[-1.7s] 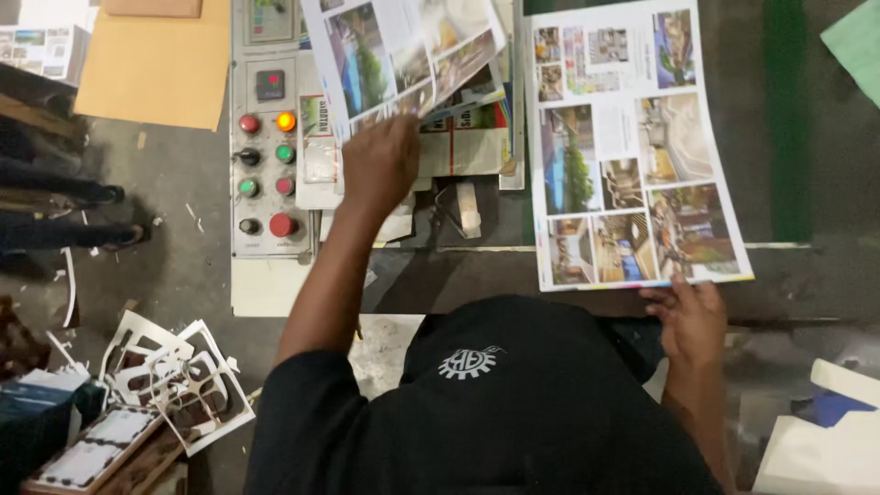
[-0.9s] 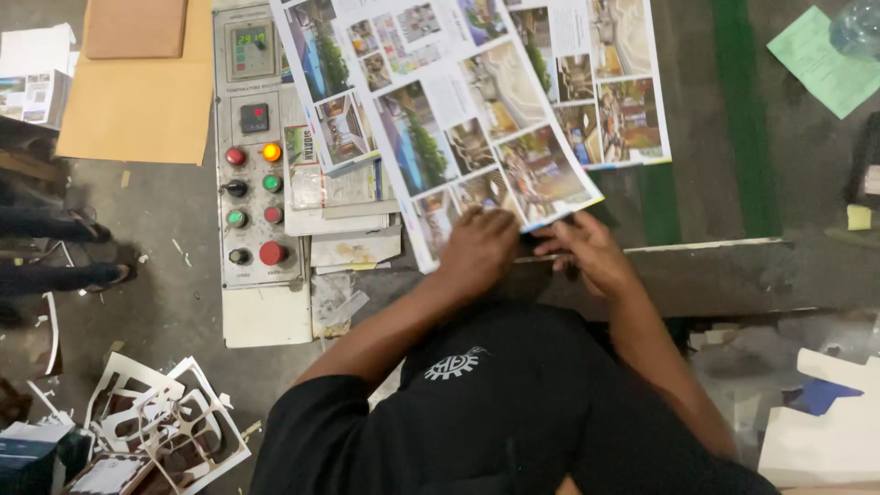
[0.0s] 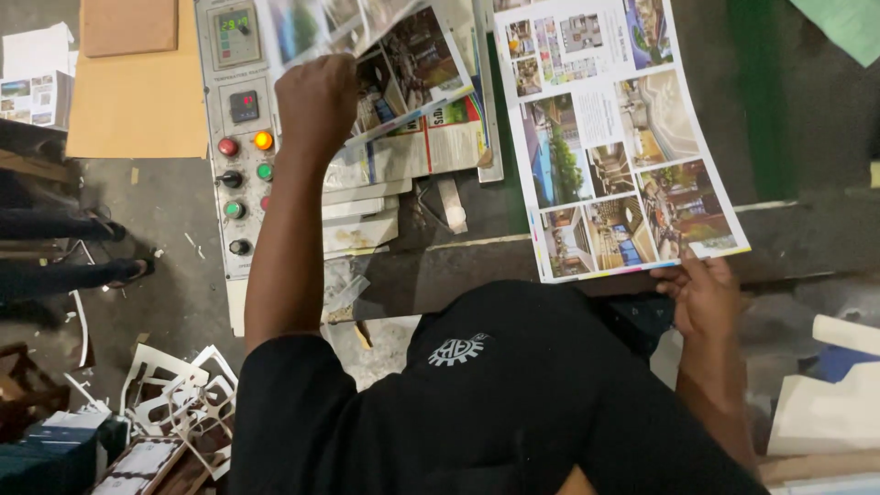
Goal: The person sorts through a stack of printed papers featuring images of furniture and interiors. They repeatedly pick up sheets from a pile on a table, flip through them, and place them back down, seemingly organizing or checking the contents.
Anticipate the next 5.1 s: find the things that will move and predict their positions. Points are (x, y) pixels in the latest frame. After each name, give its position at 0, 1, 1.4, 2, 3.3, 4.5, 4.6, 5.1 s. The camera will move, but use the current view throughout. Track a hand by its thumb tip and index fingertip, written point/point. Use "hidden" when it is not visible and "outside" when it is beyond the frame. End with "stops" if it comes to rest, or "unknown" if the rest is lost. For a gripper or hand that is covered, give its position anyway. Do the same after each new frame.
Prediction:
printed brochure sheet: (612, 131) (583, 23) (583, 23) hidden hidden hidden hidden hidden
printed brochure sheet: (341, 21) (429, 88) (515, 108) (598, 125) outside hidden hidden hidden
printed brochure sheet: (406, 62) (406, 62) (406, 62) (332, 35) (461, 98) (594, 98) (595, 86) (559, 9)
printed brochure sheet: hidden hidden hidden (396, 72) (396, 72) (367, 47) (373, 46) (325, 22)
left hand: (362, 82)/(361, 87) (503, 230)/(498, 218) (422, 136)/(413, 128) (347, 67)/(344, 92) (508, 207)/(503, 191) (399, 136)/(396, 141) (409, 145)/(402, 145) (365, 130)/(364, 117)
right hand: (686, 252)/(681, 246) (576, 213)/(568, 197) (631, 208)/(625, 205) (678, 244)/(670, 240) (581, 188)/(575, 181) (658, 223)/(654, 217) (652, 210)/(648, 203) (622, 199)/(616, 187)

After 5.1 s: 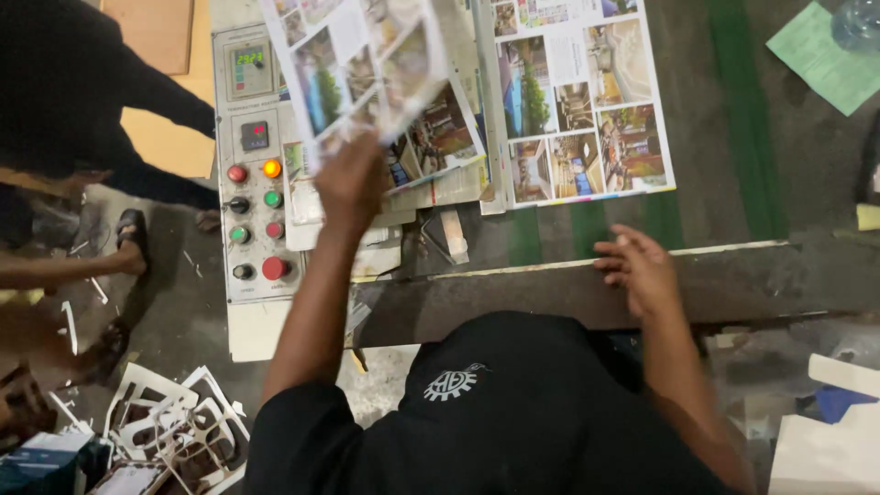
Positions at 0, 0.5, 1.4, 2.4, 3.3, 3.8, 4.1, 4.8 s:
printed brochure sheet: (357, 55) (495, 120) (591, 159) (573, 27) hidden hidden hidden hidden
printed brochure sheet: (433, 124) (433, 124) (382, 108) (453, 116) (624, 166) (612, 120) (599, 65) (599, 65)
printed brochure sheet: hidden hidden hidden (325, 55) (394, 80) (413, 90) (408, 74) (566, 121)
left hand: (383, 155)/(383, 143) (482, 204)/(479, 186) (402, 179)/(401, 177) (504, 241)/(510, 218) (397, 166)/(400, 159) (420, 183)/(422, 175) (430, 199)/(430, 184) (426, 156)/(407, 122)
right hand: (623, 239)/(617, 228) (607, 219)/(604, 203) (663, 286)/(661, 278) (553, 222)/(545, 208) (696, 296)/(689, 287) (667, 227)/(666, 219) (647, 217)/(643, 207) (654, 238)/(652, 231)

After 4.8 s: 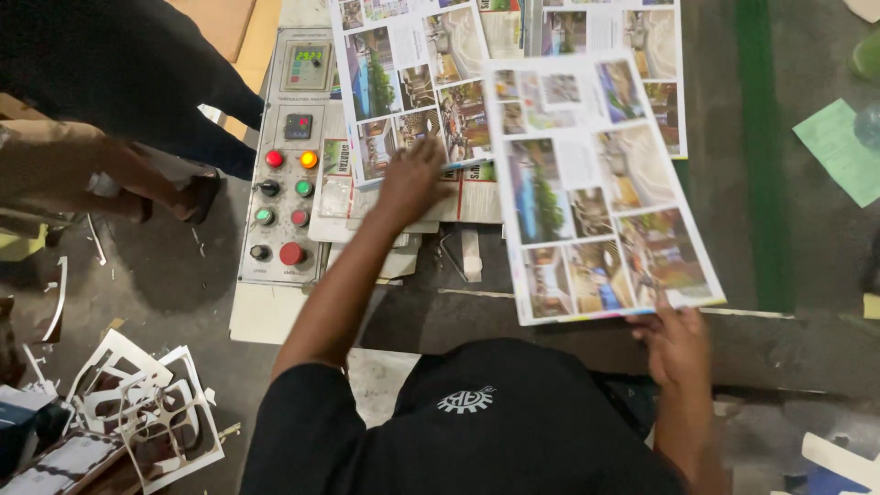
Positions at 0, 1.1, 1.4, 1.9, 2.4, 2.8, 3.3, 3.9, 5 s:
printed brochure sheet: (594, 179) (633, 159) (597, 48) (597, 48) (597, 48) hidden hidden hidden hidden
printed brochure sheet: (413, 62) (450, 115) (451, 142) (566, 178) (628, 208) (634, 213) (643, 160) (643, 160) hidden
printed brochure sheet: hidden hidden (341, 45) (341, 45) (426, 69) (535, 147) (551, 175) (553, 205) (633, 209)
printed brochure sheet: hidden hidden hidden hidden hidden hidden hidden (397, 112) (455, 142)
left hand: (453, 190)/(440, 156) (441, 214)/(442, 209) (484, 264)/(486, 247) (452, 185)/(442, 174) (415, 146)/(420, 140) (436, 201)/(438, 201) (460, 234)/(463, 219) (482, 234)/(486, 228) (452, 214)/(456, 209)
right hand: (663, 302)/(661, 295) (664, 278)/(660, 276) (600, 283)/(595, 270) (638, 290)/(634, 288) (678, 337)/(676, 325) (665, 331)/(659, 325) (660, 300)/(659, 287) (629, 301)/(625, 298) (662, 320)/(659, 312)

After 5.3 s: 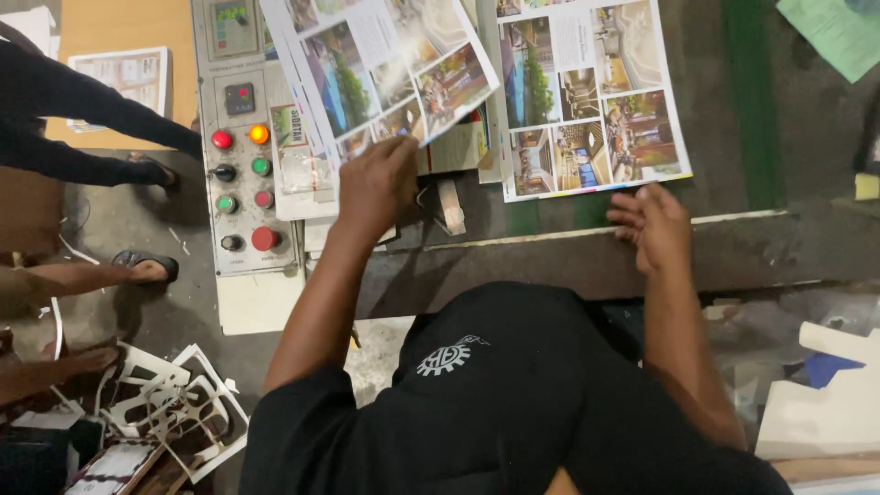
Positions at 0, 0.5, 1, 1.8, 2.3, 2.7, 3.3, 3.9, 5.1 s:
printed brochure sheet: (588, 62) (631, 28) (631, 28) hidden hidden hidden hidden hidden hidden
printed brochure sheet: (385, 55) (469, 81) (592, 126) (600, 91) (620, 38) (620, 38) hidden hidden hidden
printed brochure sheet: hidden (306, 44) (366, 36) (364, 35) (456, 80) (539, 99) (613, 132) (594, 85) outside
printed brochure sheet: hidden hidden hidden (326, 47) (326, 47) (326, 47) (366, 36) (393, 57) (592, 130)
printed brochure sheet: hidden hidden hidden hidden hidden hidden (416, 75) hidden (353, 11)
left hand: (410, 154)/(411, 145) (523, 228)/(519, 204) (393, 122)/(389, 115) (377, 93)/(376, 97) (495, 226)/(500, 207) (440, 152)/(443, 137) (365, 72)/(361, 79) (414, 144)/(407, 151) (400, 123)/(386, 113)
right hand: (642, 193)/(641, 184) (568, 190)/(560, 191) (676, 231)/(674, 230) (644, 204)/(641, 200) (571, 214)/(564, 197) (627, 212)/(623, 209) (673, 251)/(663, 249) (641, 198)/(637, 200) (668, 244)/(667, 234)

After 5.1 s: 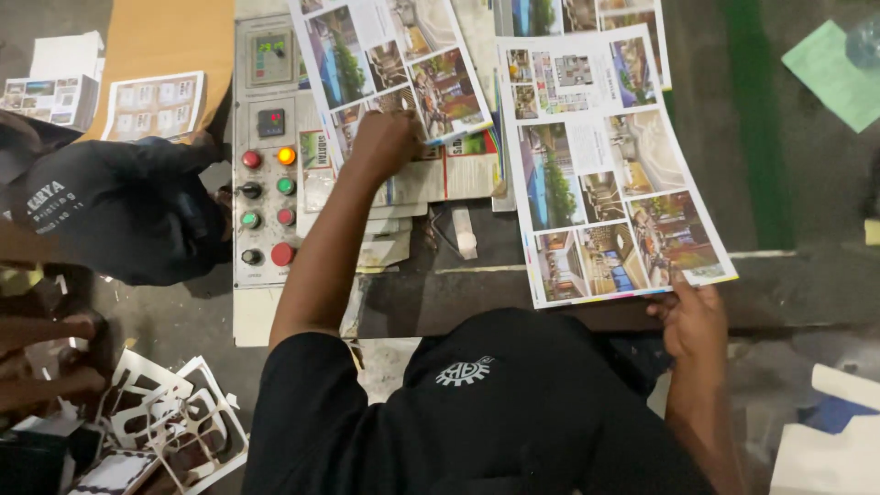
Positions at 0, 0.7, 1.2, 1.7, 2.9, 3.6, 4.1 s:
printed brochure sheet: (605, 162) (603, 145) (619, 82) (619, 82) hidden hidden hidden
printed brochure sheet: (388, 48) (412, 89) (471, 123) (540, 145) (597, 131) (620, 83) hidden
printed brochure sheet: hidden hidden (353, 80) (353, 80) (402, 89) (501, 124) (601, 170)
printed brochure sheet: hidden hidden hidden hidden hidden (349, 75) (394, 64)
left hand: (423, 149)/(410, 139) (430, 164)/(429, 164) (520, 244)/(518, 230) (454, 164)/(454, 165) (435, 169)/(430, 172) (544, 265)/(544, 250) (431, 151)/(419, 135)
right hand: (677, 276)/(676, 267) (656, 257)/(653, 249) (601, 252)/(591, 240) (637, 253)/(630, 250) (649, 244)/(643, 245) (586, 240)/(578, 240) (673, 281)/(670, 280)

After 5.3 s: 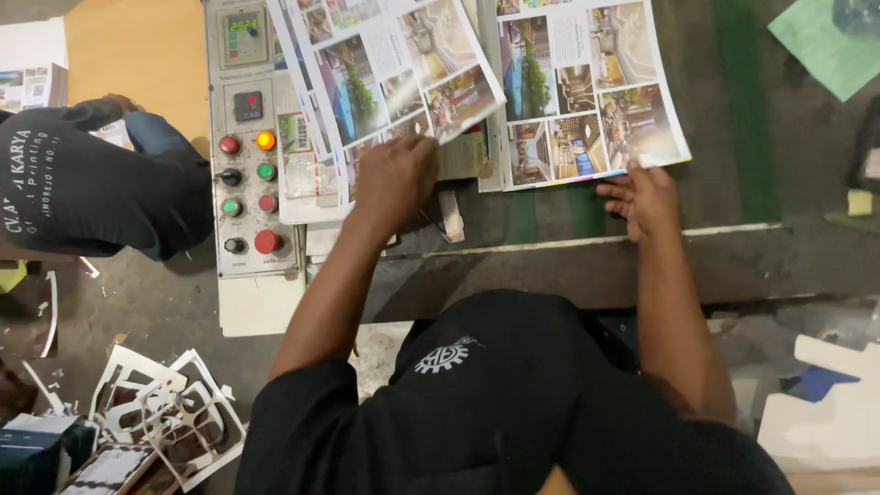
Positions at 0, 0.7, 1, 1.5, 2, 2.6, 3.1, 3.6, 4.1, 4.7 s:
printed brochure sheet: (584, 58) (617, 29) hidden hidden hidden hidden hidden hidden hidden hidden
printed brochure sheet: (392, 58) (518, 105) (582, 129) (600, 132) (589, 52) (589, 52) hidden hidden hidden hidden
printed brochure sheet: hidden (343, 46) (371, 51) (356, 43) (385, 53) (513, 106) (613, 147) (601, 116) (581, 44) (581, 44)
printed brochure sheet: hidden hidden hidden (418, 83) (418, 83) (418, 83) (376, 52) (373, 43) (360, 36) (341, 31)
left hand: (433, 156)/(427, 157) (455, 159)/(453, 148) (398, 134)/(392, 127) (373, 77)/(365, 95) (429, 154)/(423, 146) (466, 179)/(466, 173) (402, 120)/(392, 115) (387, 96)/(384, 105) (369, 126)/(374, 126) (335, 94)/(341, 80)
right hand: (632, 165)/(627, 168) (616, 214)/(612, 206) (665, 247)/(662, 239) (656, 258)/(651, 254) (640, 194)/(639, 185) (600, 213)/(596, 207) (680, 260)/(680, 254) (643, 235)/(636, 233) (641, 215)/(635, 207) (586, 219)/(580, 205)

